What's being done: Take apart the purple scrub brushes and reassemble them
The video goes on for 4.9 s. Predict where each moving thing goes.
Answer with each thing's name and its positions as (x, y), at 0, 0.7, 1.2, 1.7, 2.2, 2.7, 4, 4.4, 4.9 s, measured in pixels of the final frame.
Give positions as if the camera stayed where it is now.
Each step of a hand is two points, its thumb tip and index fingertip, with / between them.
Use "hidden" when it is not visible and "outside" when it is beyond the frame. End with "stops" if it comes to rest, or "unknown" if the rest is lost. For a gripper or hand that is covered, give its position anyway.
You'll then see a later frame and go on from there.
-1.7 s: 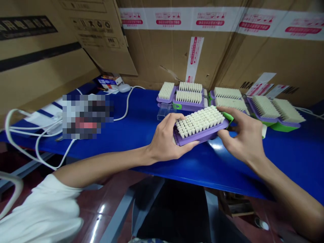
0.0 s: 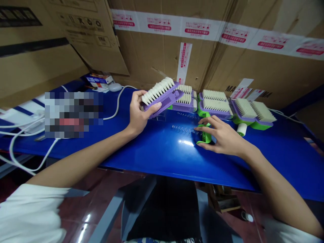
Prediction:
purple scrub brush: (161, 97) (199, 121) (186, 139) (177, 137) (184, 142) (277, 96) (263, 67) (165, 49) (145, 91)
white lint roller with green ends: hidden (169, 122) (166, 119) (163, 121) (164, 124) (169, 112) (215, 121) stops
left hand: (161, 106)/(146, 96) (178, 141)/(182, 108) (175, 129)/(176, 116) (175, 133)/(174, 119) (172, 125)/(173, 122) (172, 120)/(171, 108) (216, 73)/(225, 83) (165, 67)/(158, 52) (151, 96)/(142, 85)
right hand: (196, 144)/(193, 131) (204, 128)/(209, 110) (194, 142)/(194, 117) (171, 132)/(173, 118) (177, 137)/(175, 121) (266, 59)/(266, 55) (282, 39)/(300, 33) (239, 67)/(249, 53) (278, 92)/(276, 86)

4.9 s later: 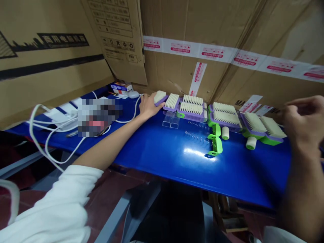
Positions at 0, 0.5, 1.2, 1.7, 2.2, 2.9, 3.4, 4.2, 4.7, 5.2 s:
white lint roller with green ends: (251, 142) (251, 143) (234, 135) (229, 132) (233, 134) (231, 134) (233, 134) (235, 135) stops
purple scrub brush: (191, 110) (191, 110) (191, 110) (191, 110) (194, 110) (200, 106) (204, 116) (176, 87) (163, 81) (153, 74)
clear plastic cover: hidden (206, 115) (206, 115) (206, 115) (206, 115) (208, 112) (219, 119) (243, 118) (185, 116) hidden
green clip with clear comb: (181, 115) (181, 115) (181, 115) (181, 115) (181, 115) hidden hidden (158, 98) (149, 91) (140, 86)
white lint roller with green ends: hidden (206, 115) (206, 115) (206, 115) (206, 115) (208, 112) (218, 118) (200, 86) (185, 78) (173, 69)
left hand: (165, 104)/(157, 93) (163, 99)/(157, 93) (168, 109)/(160, 94) (168, 105)/(162, 92) (190, 113)/(194, 99) (197, 106)/(201, 98) (204, 117)/(194, 113) (172, 93)/(168, 84) (156, 82)/(158, 85) (145, 74)/(147, 80)
right hand: (288, 109)/(286, 104) (243, 138)/(256, 144) (230, 138)/(230, 128) (224, 137)/(222, 126) (239, 119)/(236, 119) (230, 128)/(234, 129) (208, 133)/(226, 98) (226, 123)/(235, 101) (174, 128)/(177, 109) (148, 125)/(150, 116)

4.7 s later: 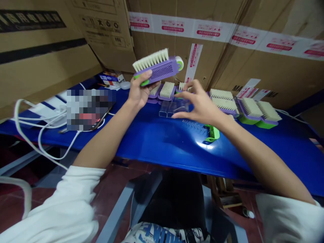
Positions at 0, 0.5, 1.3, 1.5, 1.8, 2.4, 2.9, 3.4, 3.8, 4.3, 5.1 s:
purple scrub brush: (156, 68) (144, 60) (196, 99) (196, 99) (192, 99) (196, 102) (200, 108) (203, 108) (203, 100) (201, 99) (191, 103)
green clip with clear comb: (142, 80) (132, 75) (178, 102) (179, 101) (175, 101) (174, 105) (178, 115) (185, 118) (184, 106) (183, 102) (174, 105)
white lint roller with green ends: (179, 63) (166, 53) (221, 108) (216, 111) (211, 113) (223, 108) (227, 109) (228, 107) (229, 105) (226, 106) (210, 114)
left hand: (149, 69)/(151, 72) (136, 60)/(138, 67) (190, 107)/(183, 89) (183, 105)/(181, 89) (178, 103)/(178, 87) (178, 114)/(182, 89) (178, 121)/(186, 101) (177, 114)/(189, 103) (187, 114)/(185, 88) (185, 108)/(182, 89) (179, 109)/(183, 100)
right hand: (171, 118)/(173, 98) (144, 117)/(146, 107) (196, 112)/(208, 85) (193, 111)/(208, 88) (190, 112)/(204, 91) (197, 119)/(207, 90) (209, 124)/(207, 91) (213, 119)/(208, 87) (209, 112)/(214, 86) (204, 109)/(214, 87) (191, 114)/(202, 96)

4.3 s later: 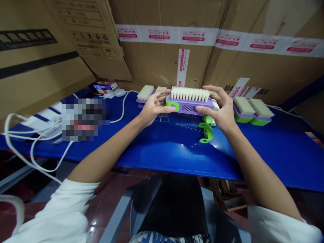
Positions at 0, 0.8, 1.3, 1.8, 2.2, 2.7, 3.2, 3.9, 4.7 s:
purple scrub brush: (190, 101) (181, 105) (184, 101) (184, 102) (192, 97) (223, 75) (208, 83) (184, 96) (182, 106)
green clip with clear comb: (172, 105) (164, 108) (166, 104) (164, 103) (161, 97) (168, 126) stops
white lint roller with green ends: (215, 105) (201, 115) (205, 112) (207, 112) (220, 106) hidden hidden (191, 111) (185, 115)
left hand: (175, 111)/(172, 92) (170, 111)/(174, 102) (170, 109)/(175, 101) (171, 108)/(171, 91) (168, 108)/(168, 88) (171, 140)/(184, 122) (180, 119)/(169, 79) (179, 113)/(179, 91) (176, 117)/(183, 105)
right hand: (194, 110)/(202, 88) (181, 116)/(191, 97) (182, 113)/(196, 95) (183, 113)/(197, 93) (198, 107)/(208, 86) (228, 91)/(230, 77) unknown

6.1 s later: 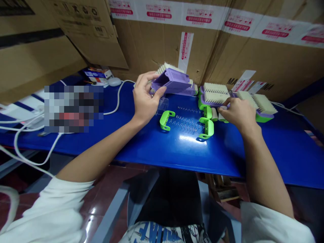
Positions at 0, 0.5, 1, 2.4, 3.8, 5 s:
purple scrub brush: (172, 80) (170, 78) (178, 78) (187, 94) stops
white lint roller with green ends: (223, 106) (228, 116) stops
purple scrub brush: (187, 90) (187, 90) (187, 90) (187, 90) (182, 83) (219, 45)
left hand: (166, 89)/(159, 76) (163, 87)/(156, 75) (161, 85)/(158, 74) (150, 92)/(144, 81) (154, 94)/(143, 81) (154, 91)/(142, 79)
right hand: (219, 109)/(222, 107) (221, 114)/(228, 114) (226, 96)/(232, 103) (192, 96)/(198, 89) (178, 85)/(179, 77) (214, 51)/(234, 23)

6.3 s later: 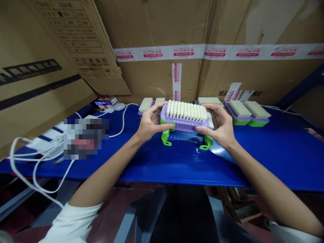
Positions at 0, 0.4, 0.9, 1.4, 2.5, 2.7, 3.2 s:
purple scrub brush: (186, 116) (173, 106) (183, 116) (183, 121) (184, 120) (186, 118) (187, 120)
left hand: (172, 128)/(169, 102) (176, 126)/(173, 109) (174, 124)/(183, 119) (173, 123)/(174, 107) (167, 117)/(168, 105) stops
right hand: (192, 130)/(202, 108) (189, 126)/(190, 112) (189, 126)/(189, 115) (188, 142)/(188, 111) (191, 143)/(194, 114) (196, 144)/(198, 113) (212, 147)/(195, 119)

